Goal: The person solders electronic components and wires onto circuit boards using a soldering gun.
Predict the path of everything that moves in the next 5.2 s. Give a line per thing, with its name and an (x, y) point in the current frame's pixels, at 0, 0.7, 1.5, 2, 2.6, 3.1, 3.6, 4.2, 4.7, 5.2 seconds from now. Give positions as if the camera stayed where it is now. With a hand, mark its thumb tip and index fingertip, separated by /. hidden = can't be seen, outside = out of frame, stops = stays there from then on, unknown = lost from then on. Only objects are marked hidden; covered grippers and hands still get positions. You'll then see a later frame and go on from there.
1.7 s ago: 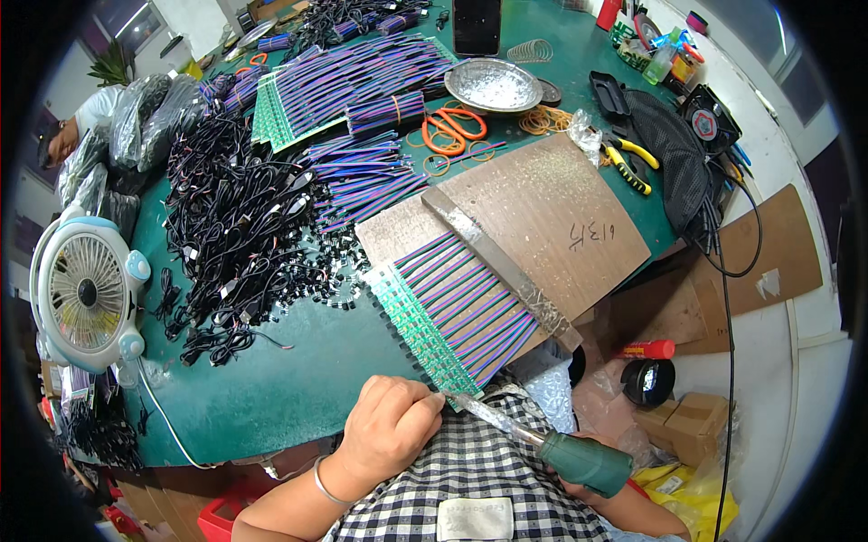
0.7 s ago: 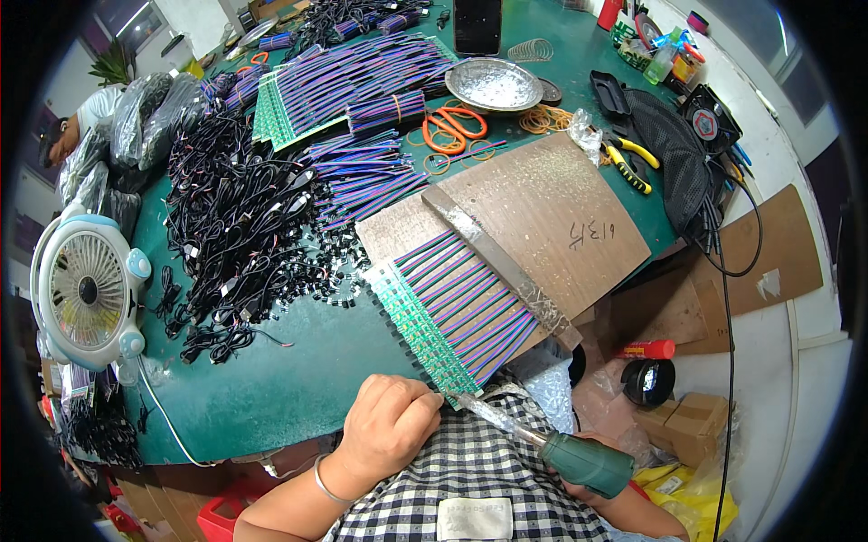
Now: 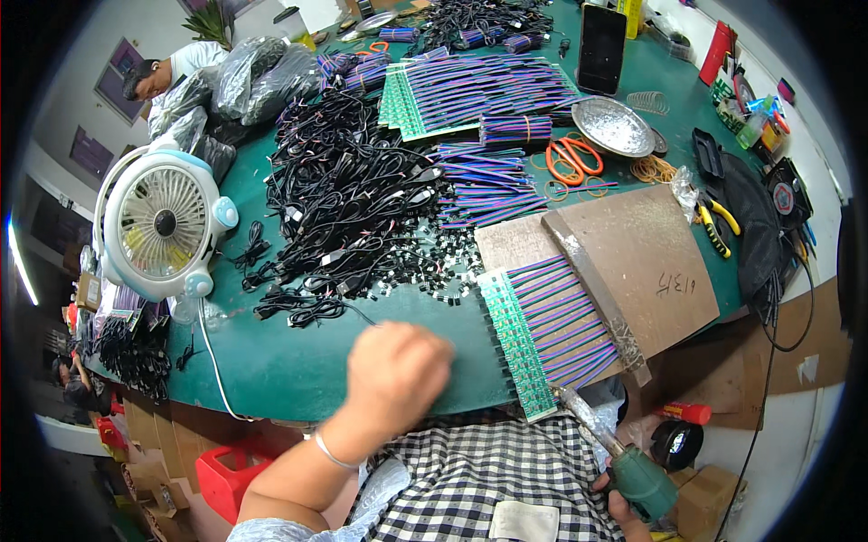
green soldering gun: (636, 474) (622, 477) (623, 492) (614, 493) (602, 491) (606, 496) (638, 479) (736, 219) (729, 233) (715, 240)
left hand: (440, 358)/(443, 350) (420, 324)/(422, 318) (493, 427)/(510, 418) (499, 425)/(512, 414) (500, 428)/(512, 416) (500, 426)/(512, 415) (507, 429)/(516, 417) (360, 199)/(358, 178) (335, 118)/(328, 78) (336, 146)/(337, 94)
right hand: (601, 501)/(600, 485) (591, 488)/(599, 460) (590, 501)/(599, 478) (579, 520)/(593, 481) (575, 514)/(588, 488) (576, 520)/(591, 490) (600, 497)/(605, 470) (715, 254)/(721, 222) (712, 269)/(723, 237) (702, 279)/(710, 252)

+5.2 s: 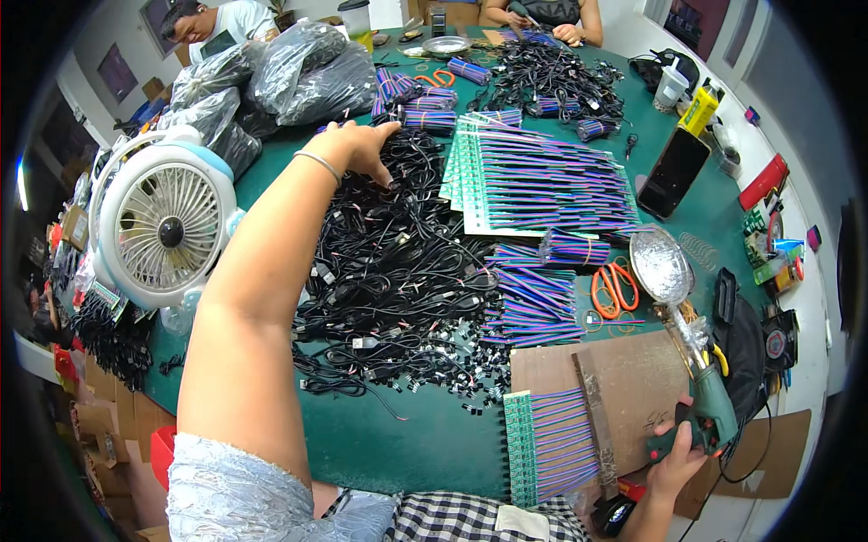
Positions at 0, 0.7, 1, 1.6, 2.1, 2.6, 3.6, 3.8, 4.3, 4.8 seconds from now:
green soldering gun: (708, 393) (714, 413) (708, 420) (709, 428) (698, 443) (620, 448) (602, 436) (632, 468) (597, 489) (581, 497)
bunch of black USB cables: (369, 160) (275, 189) (379, 268) (389, 278) hidden hidden hidden hidden hidden hidden
black USB cable: hidden hidden hidden (379, 330) (387, 321) (484, 463) (486, 444) (466, 405) (473, 397) (472, 399)
left hand: (383, 187)/(396, 124) (287, 216)/(285, 211) (348, 275)/(382, 268) (396, 345)/(402, 334) (454, 332)/(455, 327) (484, 464)/(506, 463) (496, 455)/(523, 444) (475, 419)/(496, 410) (491, 408)/(509, 398) (490, 412)/(508, 401)
right hand: (685, 423)/(700, 399) (685, 441)/(698, 413) (681, 447)/(694, 418) (680, 459)/(692, 430) (669, 471)/(687, 439) (579, 487)/(565, 475) (545, 476)/(549, 461) (582, 497)/(579, 481) (570, 511)/(580, 481) (556, 516)/(563, 491)

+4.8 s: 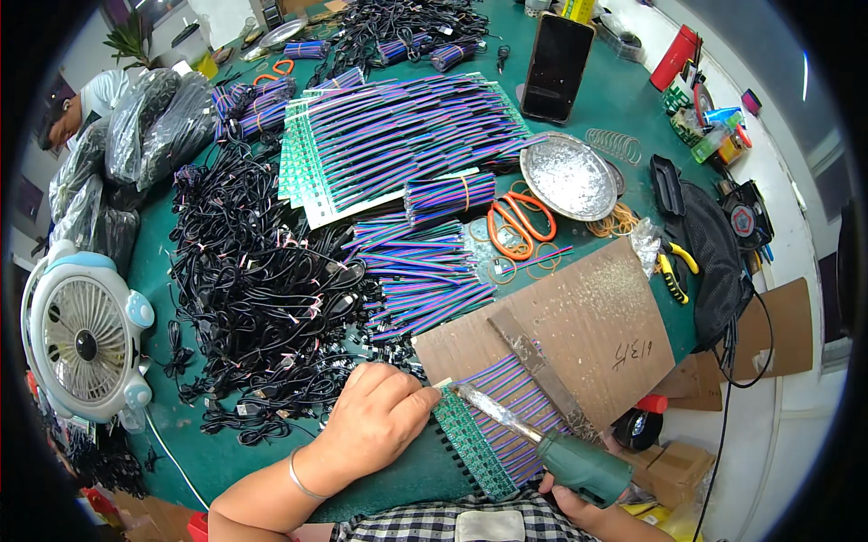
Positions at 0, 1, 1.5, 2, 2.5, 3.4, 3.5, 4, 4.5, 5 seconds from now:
green soldering gun: (571, 459) (580, 456) (572, 458) (758, 305) (631, 435) (628, 438) (663, 407) (699, 283) (621, 444) (614, 434)
left hand: (424, 409)/(436, 395) (426, 410)/(436, 395) (425, 409)/(434, 394) (422, 407)/(434, 395) (431, 408)/(441, 396) (433, 409)/(440, 396) (434, 411)/(444, 397) (429, 406)/(439, 392) (429, 405)/(434, 397) (441, 396)/(439, 390)
right hand: (550, 488)/(549, 458) (546, 485)/(544, 469) (555, 480)/(551, 458) (719, 345)/(718, 301) (619, 450)/(623, 390) (600, 472)/(605, 431) (631, 447)/(633, 406) (667, 329)/(679, 294) (594, 479)/(598, 438) (594, 475)/(596, 428)

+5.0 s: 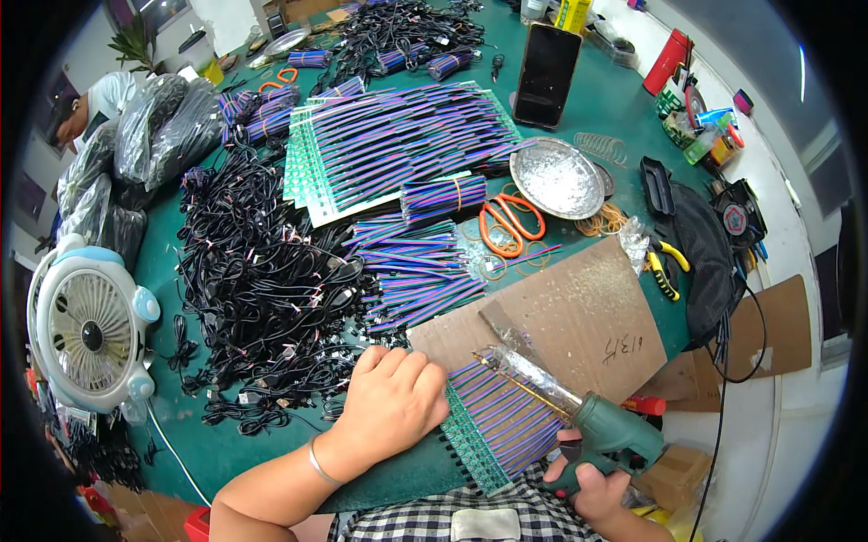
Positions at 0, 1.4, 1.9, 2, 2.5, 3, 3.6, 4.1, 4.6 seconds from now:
green soldering gun: (605, 427) (563, 456) (575, 454) (571, 453) (573, 453) (588, 437) (593, 443) (597, 428) (563, 421)
black USB cable: (403, 383) (394, 393) (394, 392) (394, 392) (395, 391) (381, 395) (344, 403) stops
black USB cable: hidden hidden hidden hidden hidden hidden (295, 283) (121, 227) (423, 448)
left hand: (434, 388)/(433, 382) (416, 411)/(434, 393) (415, 412)/(435, 393) (417, 410)/(433, 393) (416, 410)/(434, 393) (417, 410)/(431, 391) (283, 289)/(277, 280) (47, 186)/(56, 155) (446, 450)/(448, 438)
right hand: (585, 467)/(588, 422) (542, 483)/(543, 462) (544, 483)/(543, 463) (545, 482)/(544, 463) (547, 480)/(546, 455) (557, 469)/(556, 443) (566, 475)/(562, 450) (574, 460)/(580, 424) (533, 468)/(522, 443)

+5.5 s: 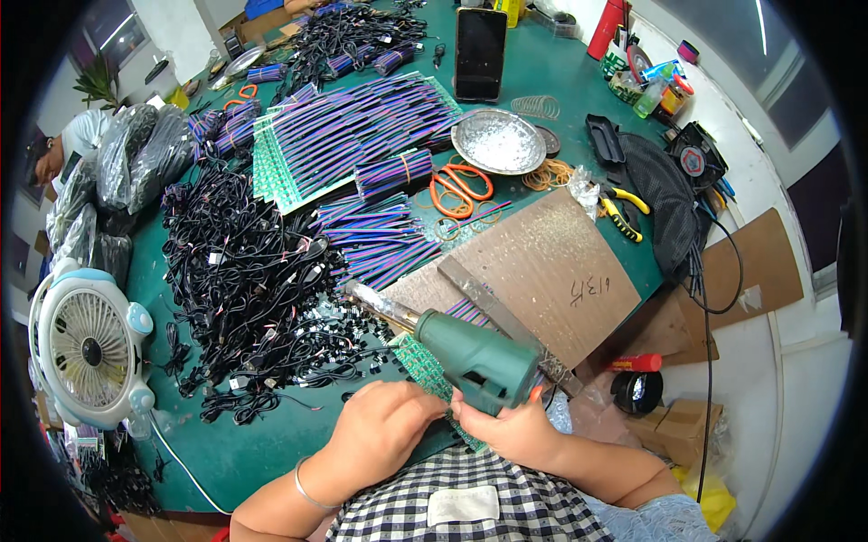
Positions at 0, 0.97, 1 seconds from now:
black USB cable: (420, 413) (444, 414) (444, 415)

